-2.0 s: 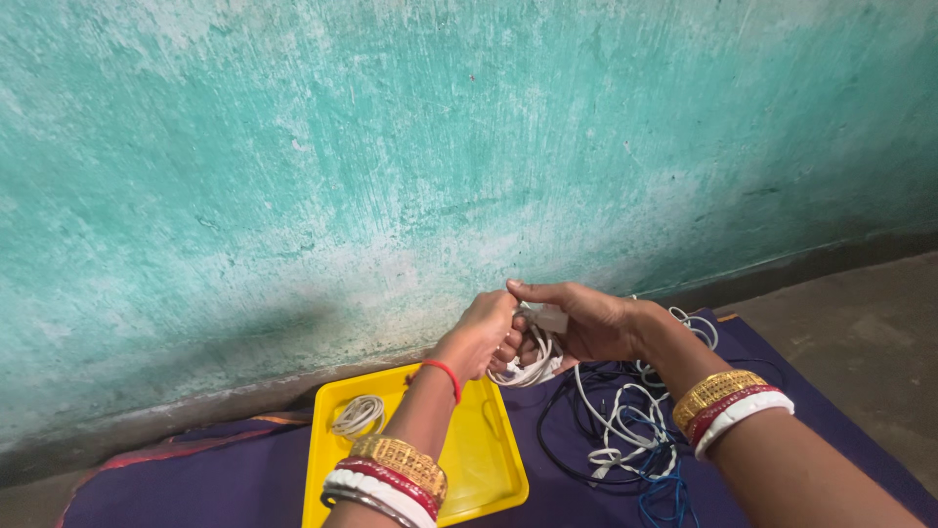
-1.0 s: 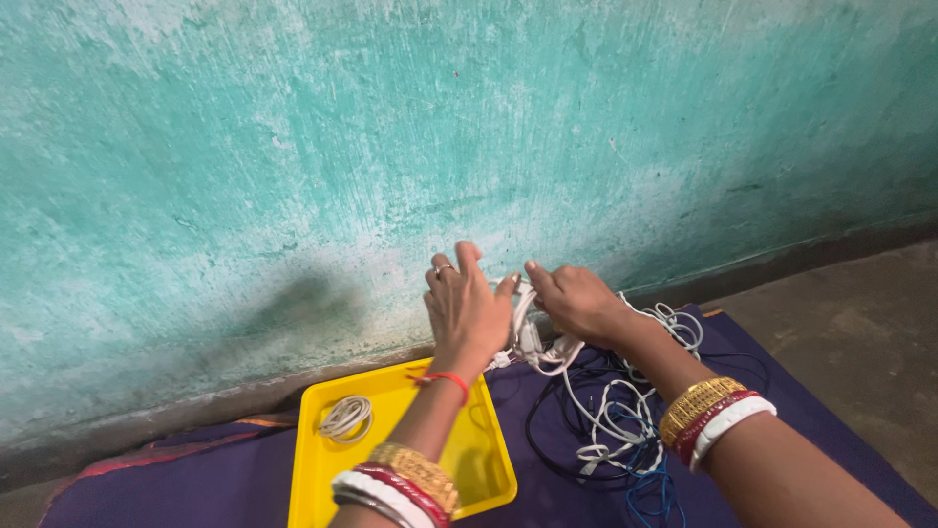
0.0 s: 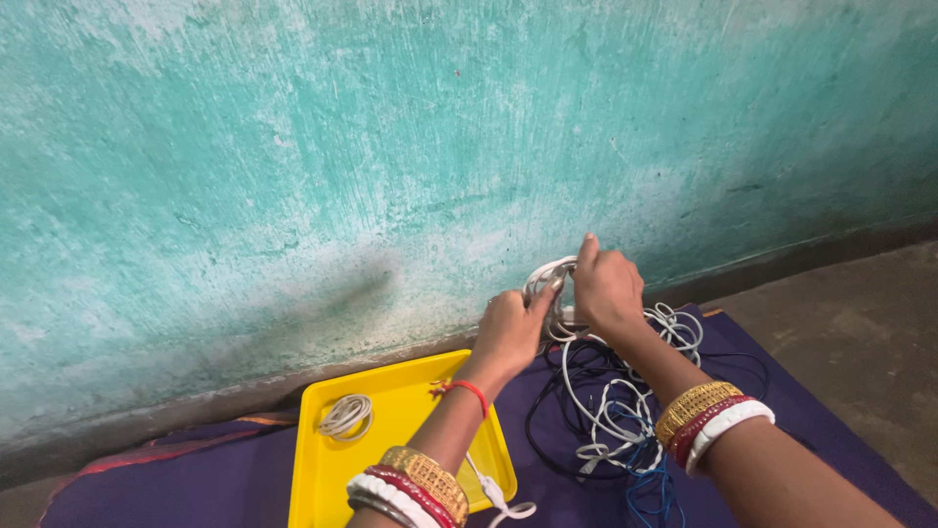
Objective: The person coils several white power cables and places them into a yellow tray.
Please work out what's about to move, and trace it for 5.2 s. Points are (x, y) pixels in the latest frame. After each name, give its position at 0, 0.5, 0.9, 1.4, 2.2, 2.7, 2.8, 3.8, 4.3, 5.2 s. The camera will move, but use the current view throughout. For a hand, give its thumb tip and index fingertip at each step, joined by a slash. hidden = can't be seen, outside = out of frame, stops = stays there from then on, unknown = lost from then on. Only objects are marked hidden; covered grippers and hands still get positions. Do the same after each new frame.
white power cable with plug: (554, 298) (543, 299) (542, 300) (542, 313) (510, 280) (496, 262) (490, 265) (517, 328) (506, 344) (500, 343)
left hand: (554, 281)/(532, 324) (519, 253)/(538, 292) (514, 277)/(543, 286) (554, 260)/(550, 295) (510, 235)/(508, 269) (480, 214)/(486, 246) (472, 217)/(479, 253) (509, 274)/(506, 305) (477, 263)/(498, 298) (468, 255)/(472, 286)
right hand: (589, 236)/(582, 278) (569, 236)/(564, 284) (560, 243)/(566, 282) (566, 235)/(556, 281) (541, 302)/(542, 345) (504, 305)/(489, 321) (510, 301)/(498, 313) (529, 287)/(512, 307) (493, 281)/(501, 335) (493, 287)/(494, 287)

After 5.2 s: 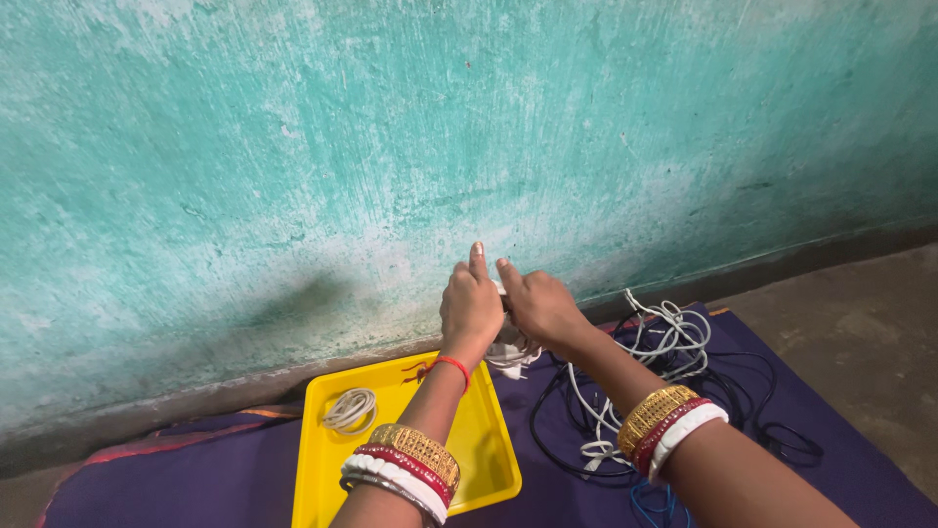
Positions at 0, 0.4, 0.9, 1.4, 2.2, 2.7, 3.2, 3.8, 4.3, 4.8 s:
white power cable with plug: (509, 337) (511, 327) (517, 321) (524, 314) (538, 301) (542, 303) (522, 304) (511, 294) (495, 292) (471, 277)
left hand: (478, 247)/(481, 278) (490, 262)/(488, 277) (504, 268)/(484, 289) (515, 277)/(497, 293) (510, 291)/(523, 297) (532, 289)/(526, 306) (532, 292)/(530, 305) (522, 263)/(527, 281) (493, 241)/(488, 278) (456, 222)/(463, 260)
right hand: (503, 280)/(504, 280) (517, 292)/(515, 266) (520, 258)/(532, 306) (534, 252)/(545, 294) (565, 244)/(567, 281) (561, 264)/(553, 299) (552, 252)/(544, 292) (541, 247)/(533, 261) (525, 266)/(499, 282) (473, 347)/(485, 395)

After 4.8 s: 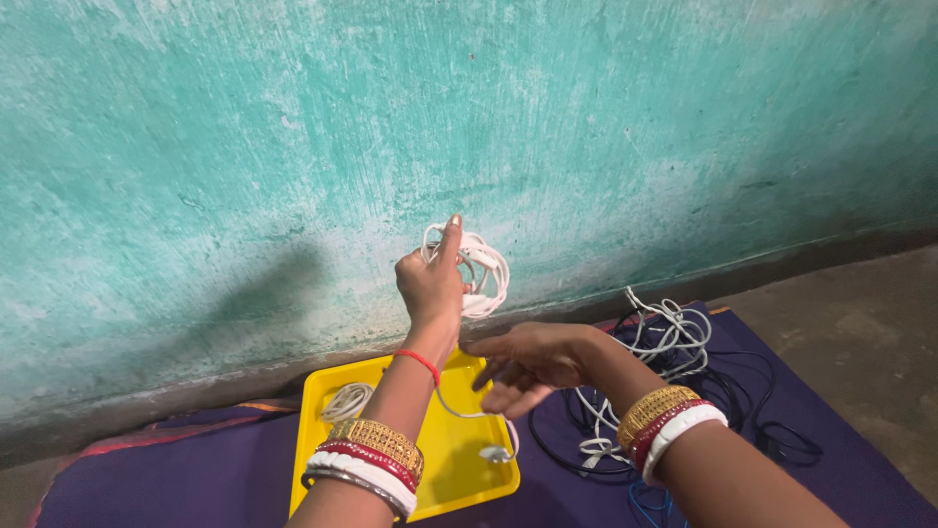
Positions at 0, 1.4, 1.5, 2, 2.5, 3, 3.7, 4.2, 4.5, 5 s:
white power cable with plug: (472, 273) (459, 296) (459, 300) (471, 317) (471, 316) (481, 313) (490, 327) (502, 320) (494, 328) (487, 345)
left hand: (456, 218)/(463, 256) (433, 242)/(446, 282) (431, 247)/(442, 284) (460, 269)/(464, 297) (467, 258)/(448, 305) (456, 250)/(465, 311) (472, 278)/(446, 291) (476, 292)/(479, 282) (483, 283)/(478, 278) (464, 296)/(441, 269)
right hand: (473, 343)/(485, 391) (503, 280)/(494, 283) (505, 284)/(493, 286) (485, 280)/(468, 295) (475, 252)/(480, 305) (488, 253)/(499, 291) (492, 270)/(509, 292) (515, 263)/(527, 299) (494, 303)/(497, 304) (480, 312)/(474, 334)

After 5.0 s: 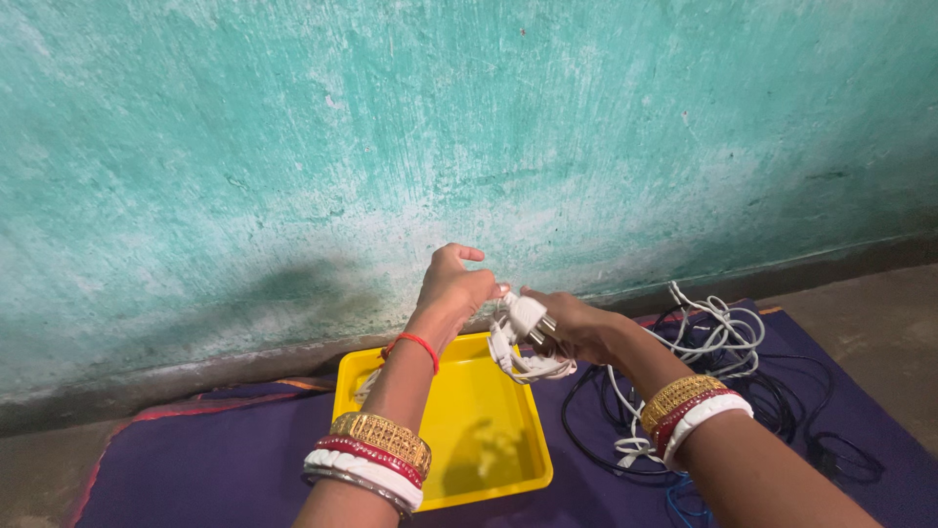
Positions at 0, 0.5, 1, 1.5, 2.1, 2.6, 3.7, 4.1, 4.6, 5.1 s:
white power cable with plug: (525, 336) (527, 324) (542, 314) (526, 313) (520, 313) (533, 319) (525, 313) (527, 323) (522, 315) (535, 318)
left hand: (503, 284)/(480, 256) (524, 287)/(507, 232) (546, 293)/(542, 310) (526, 290)/(521, 304) (524, 289)/(518, 310) (531, 303)/(531, 319) (512, 307)/(517, 314) (518, 313)/(519, 324) (520, 304)/(519, 317) (520, 302)/(519, 311)
right hand: (519, 302)/(512, 324) (534, 276)/(524, 316) (558, 269)/(540, 303) (540, 291)/(515, 311) (530, 300)/(522, 296) (542, 300)/(537, 322) (531, 321)/(535, 304) (533, 313)/(531, 341) (534, 327)/(528, 327) (537, 330)/(520, 324)

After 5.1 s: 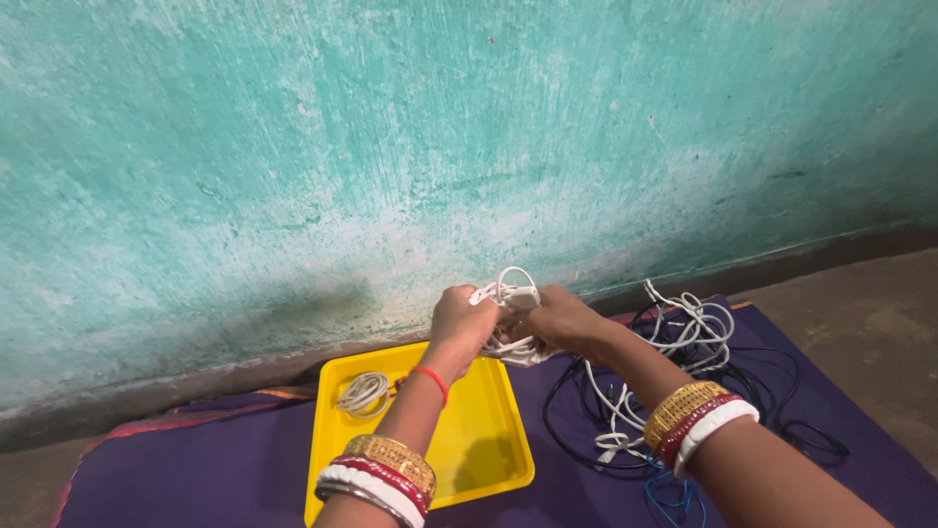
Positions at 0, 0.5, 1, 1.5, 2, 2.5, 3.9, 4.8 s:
white power cable with plug: (510, 318) (508, 333) (513, 334) (526, 350) (524, 335) (510, 304) (446, 287) (484, 300)
left hand: (495, 303)/(495, 312) (481, 310)/(485, 308) (494, 292)/(508, 307) (523, 337)/(501, 336) (509, 302)/(498, 313) (479, 287)/(491, 308) (424, 277)/(406, 287) (471, 289)/(465, 291)
right hand: (511, 330)/(495, 325) (510, 287)/(500, 331) (518, 294)/(508, 313) (517, 306)/(519, 318) (529, 278)/(514, 304) (512, 330)/(504, 322) (491, 292)/(486, 291) (496, 295)/(490, 301)

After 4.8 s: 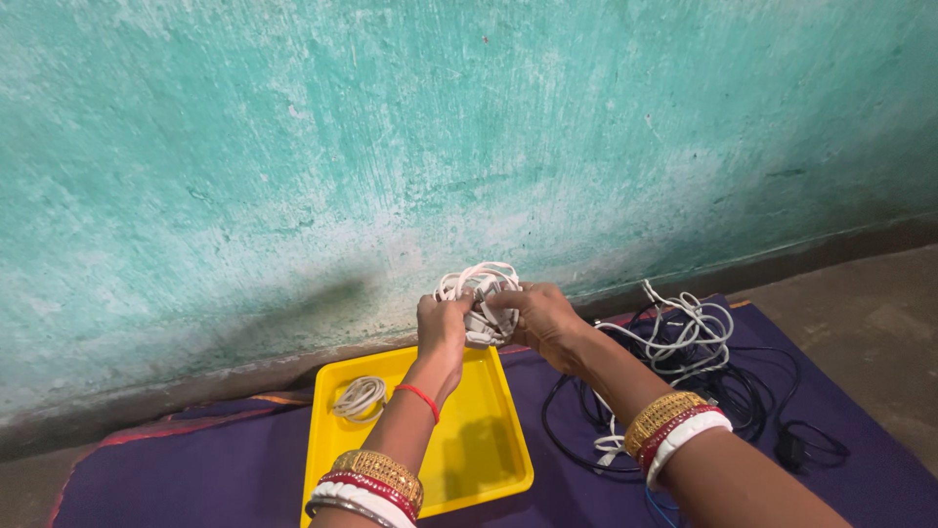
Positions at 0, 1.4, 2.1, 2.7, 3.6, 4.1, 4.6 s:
white power cable with plug: (481, 302) (464, 311) (476, 316) (471, 310) (459, 345) (477, 348) (465, 342)
left hand: (467, 291)/(461, 293) (463, 296)/(461, 294) (472, 312)/(473, 298) (461, 304)/(446, 306) (429, 336)/(437, 340) (446, 336)/(453, 343) (452, 308)/(456, 320)
right hand: (492, 297)/(486, 303) (477, 323)/(477, 310) (485, 329)/(486, 332) (479, 332)/(485, 310) (483, 307)/(469, 335) (490, 313)/(503, 335) (479, 305)/(474, 328)

